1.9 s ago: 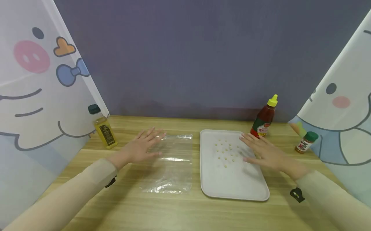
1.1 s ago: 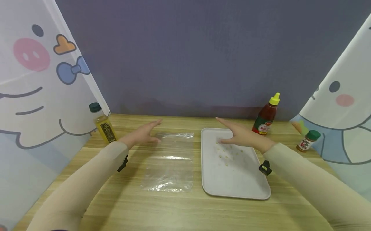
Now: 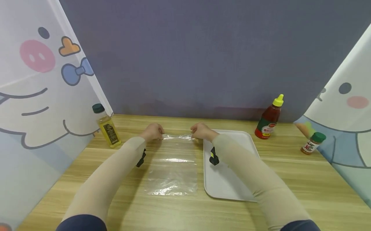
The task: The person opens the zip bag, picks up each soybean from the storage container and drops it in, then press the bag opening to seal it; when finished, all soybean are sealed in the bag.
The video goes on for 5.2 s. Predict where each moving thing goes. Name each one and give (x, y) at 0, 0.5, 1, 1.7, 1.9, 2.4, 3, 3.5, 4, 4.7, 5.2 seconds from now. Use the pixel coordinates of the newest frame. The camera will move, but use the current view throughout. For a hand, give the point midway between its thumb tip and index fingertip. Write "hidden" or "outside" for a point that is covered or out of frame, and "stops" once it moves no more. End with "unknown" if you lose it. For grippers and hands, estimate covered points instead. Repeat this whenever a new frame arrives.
left hand: (162, 138) (159, 135) (158, 132) (158, 137) (158, 137) (170, 137) (177, 139) (175, 140) (173, 141) (177, 142) (177, 143)
right hand: (191, 134) (191, 133) (189, 129) (180, 135) (180, 135) (180, 136) (181, 138) (181, 138) (179, 138) (179, 140) (179, 143)

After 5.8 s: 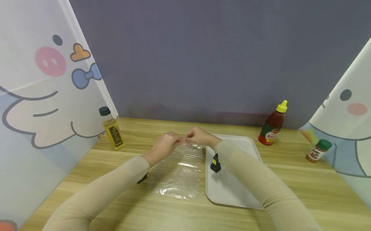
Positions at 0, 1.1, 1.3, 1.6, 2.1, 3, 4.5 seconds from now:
clear plastic zip bag: (179, 169) (182, 169) (183, 168) (182, 167) (182, 165) (182, 163) (185, 155)
left hand: (181, 144) (187, 157) (187, 161) (188, 165) (185, 153) (184, 152) (172, 147)
right hand: (183, 143) (188, 136) (188, 134) (187, 133) (188, 136) (198, 140) (206, 137)

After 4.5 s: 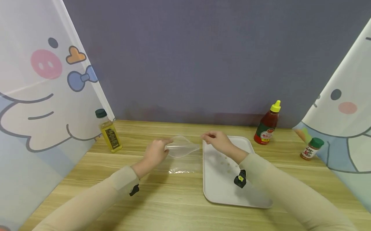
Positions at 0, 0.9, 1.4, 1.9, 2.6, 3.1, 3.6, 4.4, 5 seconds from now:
soybean: hidden (230, 147) (229, 147) (227, 140) (195, 134) (187, 138) hidden hidden hidden
right hand: (202, 138) (233, 146) (231, 149) (228, 143) (196, 136) (187, 140) (194, 136) (223, 139) (224, 147)

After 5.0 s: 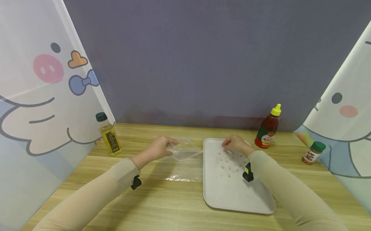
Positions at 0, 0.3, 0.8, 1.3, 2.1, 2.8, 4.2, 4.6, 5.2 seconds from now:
soybean: (223, 149) (222, 148) (223, 149) (221, 140) (192, 138) (190, 139) hidden hidden hidden
soybean: (219, 153) (219, 153) (219, 153) (219, 153) (219, 153) (219, 153) (219, 153) (218, 152) (216, 146)
right hand: (225, 151) (224, 151) (224, 151) (222, 144) (191, 140) (190, 142) (221, 155) (220, 156) (218, 149)

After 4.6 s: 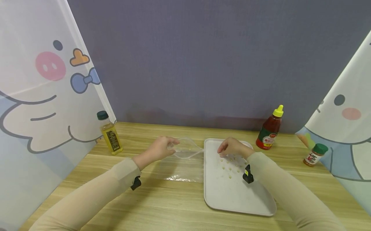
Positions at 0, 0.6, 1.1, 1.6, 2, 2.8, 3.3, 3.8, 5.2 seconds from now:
soybean: (219, 153) (217, 146) (206, 140) (190, 140) hidden hidden hidden hidden hidden
soybean: hidden hidden hidden hidden hidden hidden (226, 153) (225, 153) (204, 135)
right hand: (221, 157) (219, 149) (207, 143) (190, 144) (192, 141) (222, 146) (227, 155) (227, 156) (204, 136)

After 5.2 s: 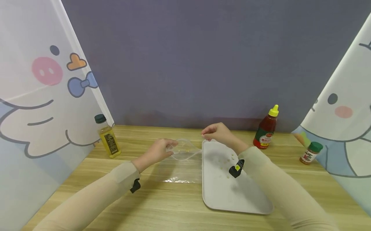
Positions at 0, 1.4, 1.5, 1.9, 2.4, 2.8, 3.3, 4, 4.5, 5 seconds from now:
soybean: hidden (232, 155) (232, 155) (232, 155) (232, 155) (231, 154) (228, 145) (203, 141) (187, 142) hidden
right hand: (202, 137) (209, 140) (215, 141) (232, 148) (233, 157) (234, 157) (231, 147) (202, 143) (186, 145) (197, 141)

